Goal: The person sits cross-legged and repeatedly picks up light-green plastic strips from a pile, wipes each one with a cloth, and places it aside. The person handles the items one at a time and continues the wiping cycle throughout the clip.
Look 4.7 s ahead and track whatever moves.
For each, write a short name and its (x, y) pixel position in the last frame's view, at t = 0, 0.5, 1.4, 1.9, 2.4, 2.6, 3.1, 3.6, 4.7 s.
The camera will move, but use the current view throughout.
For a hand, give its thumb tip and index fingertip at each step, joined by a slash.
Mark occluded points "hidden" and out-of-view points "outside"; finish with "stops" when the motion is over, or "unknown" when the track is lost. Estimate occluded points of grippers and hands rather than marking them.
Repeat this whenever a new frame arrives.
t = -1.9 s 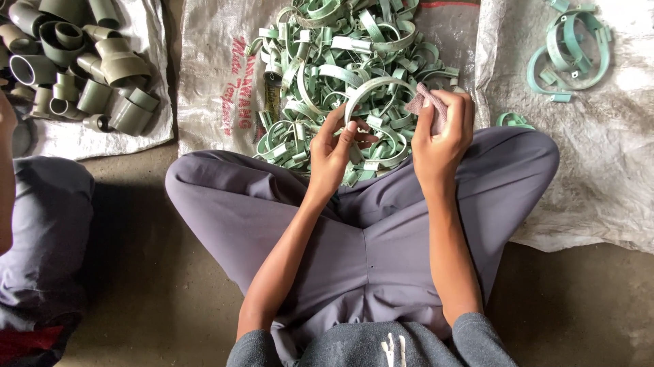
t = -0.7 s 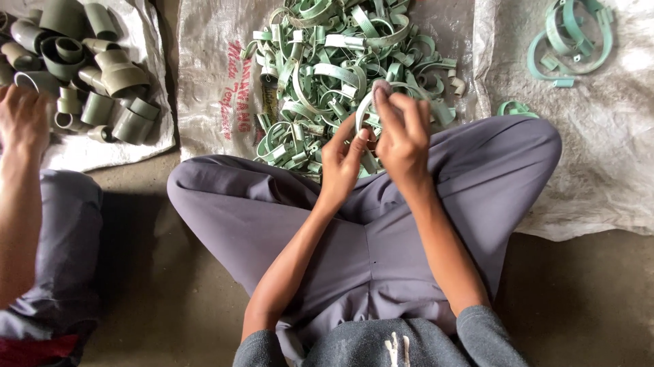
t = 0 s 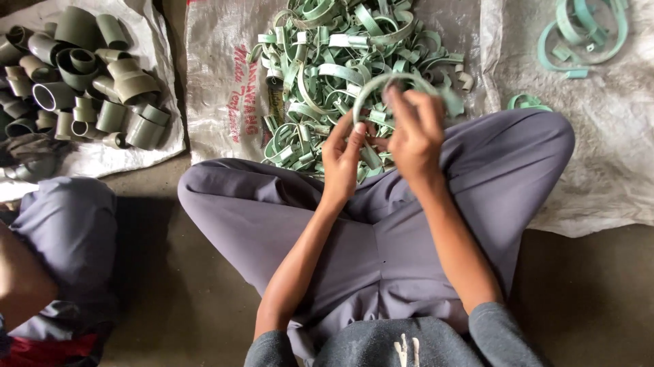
pink wiping cloth: (393, 92) (416, 80) (411, 120) (394, 133) (389, 132) (389, 137) (381, 131) stops
large light-green curved plastic strip: (393, 77) (378, 66) (376, 75) (380, 84) (373, 85) (370, 85) (364, 86) (368, 88) (375, 108)
left hand: (359, 125)/(360, 108) (355, 123)/(356, 106) (362, 127)/(358, 103) (368, 131)/(364, 105) (358, 128)/(356, 105) (356, 126)/(355, 105) (347, 123)/(348, 102) (351, 125)/(348, 103) (363, 139)/(370, 118)
right hand: (397, 101)/(388, 89) (417, 96)/(413, 72) (425, 87)/(411, 79) (418, 95)/(416, 97) (407, 90)/(408, 92) (403, 91)/(404, 93) (401, 96)/(397, 97) (413, 94)/(408, 103) (396, 100)/(402, 105)

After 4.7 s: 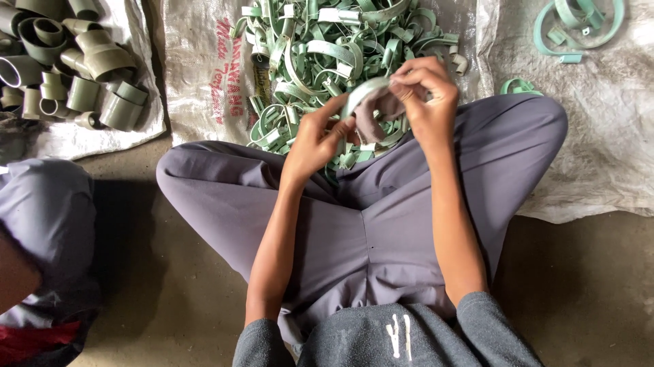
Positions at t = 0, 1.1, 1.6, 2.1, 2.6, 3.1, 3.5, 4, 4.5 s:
pink wiping cloth: (376, 110) (381, 122) (399, 111) (372, 104) (435, 90) (419, 128) (561, 83) (535, 83) (589, 12)
large light-green curved plastic strip: (368, 88) (363, 105) (388, 87) (366, 107) (316, 52) (346, 82) (520, 35) outside outside
left hand: (355, 121)/(362, 98) (359, 120)/(362, 93) (349, 119)/(353, 97) (353, 123)/(353, 103) (275, 88)/(271, 72) (304, 88)/(308, 81) (350, 84)/(338, 48) (355, 93)/(343, 58) (387, 109)/(392, 73)
right hand: (390, 79)/(397, 85) (369, 107)/(373, 104) (434, 89)/(435, 87) (367, 105)/(371, 104) (477, 57)/(487, 54) (380, 108)/(379, 71) (641, 14)/(628, 18) (551, 59)/(568, 45) outside

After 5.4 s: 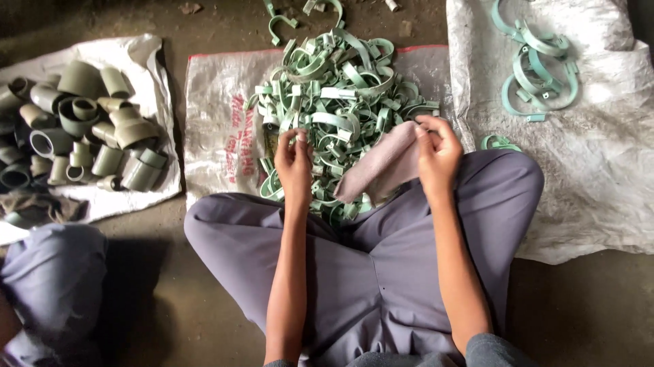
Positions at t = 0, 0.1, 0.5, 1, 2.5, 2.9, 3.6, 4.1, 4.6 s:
pink wiping cloth: (383, 163) (390, 166) (404, 151) (359, 155) (405, 114) (402, 119) (393, 122) stops
left hand: (298, 136)/(305, 132) (287, 134)/(292, 128) (286, 130)/(285, 121) (296, 174)/(296, 168) (350, 159)/(334, 164) (336, 148)/(329, 155) (323, 153)/(307, 152) (320, 160)/(307, 154) (313, 141)/(305, 156)
right hand: (423, 128)/(420, 116) (424, 129)/(426, 117) (429, 128)/(431, 117) (381, 136)/(378, 127) (419, 96)/(422, 92) (416, 101)/(419, 96) (406, 105)/(408, 101) (399, 107)/(401, 103) (401, 107)/(401, 104)

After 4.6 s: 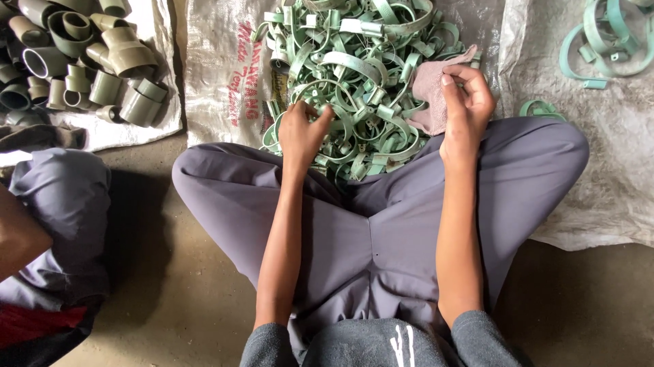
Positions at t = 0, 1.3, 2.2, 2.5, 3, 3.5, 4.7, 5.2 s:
pink wiping cloth: (434, 94) (366, 106) (429, 61) (460, 62) (410, 105) (384, 116) (439, 106) (392, 126)
light-green curved plastic strip: (322, 84) (312, 87) (324, 92) (355, 85) (328, 67) (362, 114) (322, 86) (326, 73)
left hand: (327, 106)/(316, 121) (336, 110)/(314, 120) (305, 100)/(287, 105) (345, 125)/(324, 109) (352, 135)/(326, 128) (388, 164)/(367, 147) (274, 108)/(288, 109) (281, 99)/(301, 105)
right hand: (447, 77)/(447, 72) (339, 136)/(345, 119) (436, 80)/(445, 81) (469, 115)/(495, 91) (421, 155)/(433, 149) (412, 125)/(411, 105) (498, 110)/(498, 86) (431, 116)/(430, 92)

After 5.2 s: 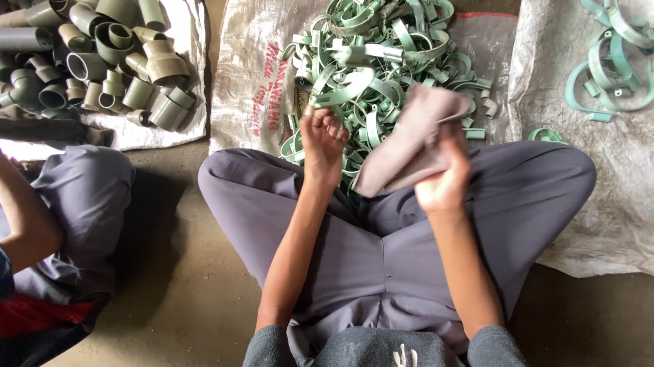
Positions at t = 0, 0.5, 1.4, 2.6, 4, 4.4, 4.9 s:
pink wiping cloth: (411, 138) (389, 137) (396, 105) hidden (388, 117) (375, 143) (361, 169)
light-green curved plastic strip: (353, 87) (411, 113) (421, 111) (374, 111) (372, 111) (371, 120) (370, 116)
left hand: (311, 107)/(327, 115) (372, 134)/(374, 134) (383, 145)/(375, 138) (363, 131)/(359, 111) (366, 130)/(363, 113) (361, 132)/(362, 115) (359, 130)/(356, 112)
right hand: (448, 129)/(447, 108) (395, 136)/(394, 128) (388, 124)/(390, 106) (371, 138)/(363, 133) (392, 125)/(385, 114) (364, 150)/(352, 136) (367, 147)/(358, 143)

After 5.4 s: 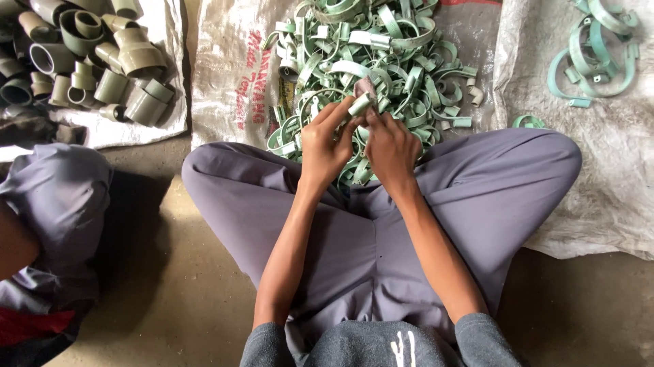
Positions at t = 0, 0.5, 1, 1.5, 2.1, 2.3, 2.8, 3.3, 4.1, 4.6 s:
pink wiping cloth: (365, 92) (360, 173) (379, 86) (430, 108) (427, 135) (421, 135) (418, 129) (421, 129) (458, 120) (422, 116)
light-green curved plastic strip: (365, 103) (371, 105) (367, 101) (369, 108) (362, 137) (363, 136) (398, 96) (402, 103) (371, 138) (369, 116)
left hand: (360, 118)/(357, 101) (364, 121)/(361, 100) (360, 121)/(358, 101) (350, 119)/(348, 97) (338, 118)/(346, 82) (345, 115)/(350, 79) (391, 131)/(396, 94) (390, 136)/(386, 108) (381, 145)/(384, 125) (374, 127)/(365, 94)
right hand: (375, 126)/(365, 113) (362, 141)/(353, 129) (375, 119)/(375, 118) (440, 106)/(437, 116) (420, 141)/(432, 124) (404, 139)/(428, 130) (408, 120)/(429, 129) (447, 104)/(441, 88) (478, 90)/(490, 80) (442, 93)/(435, 78)

